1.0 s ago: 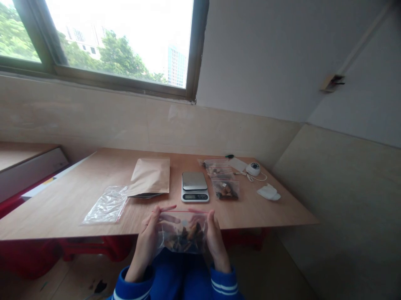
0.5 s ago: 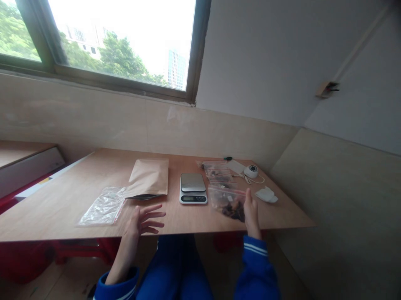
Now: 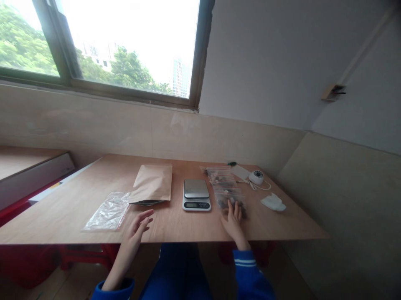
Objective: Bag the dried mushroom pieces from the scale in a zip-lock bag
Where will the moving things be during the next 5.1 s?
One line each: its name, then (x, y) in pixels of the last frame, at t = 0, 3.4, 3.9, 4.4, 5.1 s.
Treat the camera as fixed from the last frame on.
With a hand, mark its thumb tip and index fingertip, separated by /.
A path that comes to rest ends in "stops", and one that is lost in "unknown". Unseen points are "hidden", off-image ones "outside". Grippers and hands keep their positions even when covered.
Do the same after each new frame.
brown kraft paper pouch: (152, 184) (169, 211) (166, 198) (160, 187) (155, 183)
handful of dried mushroom pieces: hidden hidden hidden (202, 183) (198, 190)
left hand: (149, 215)/(152, 211) (144, 213)/(148, 198) (144, 206)/(149, 194) (148, 204)/(144, 194) (145, 203)/(140, 193)

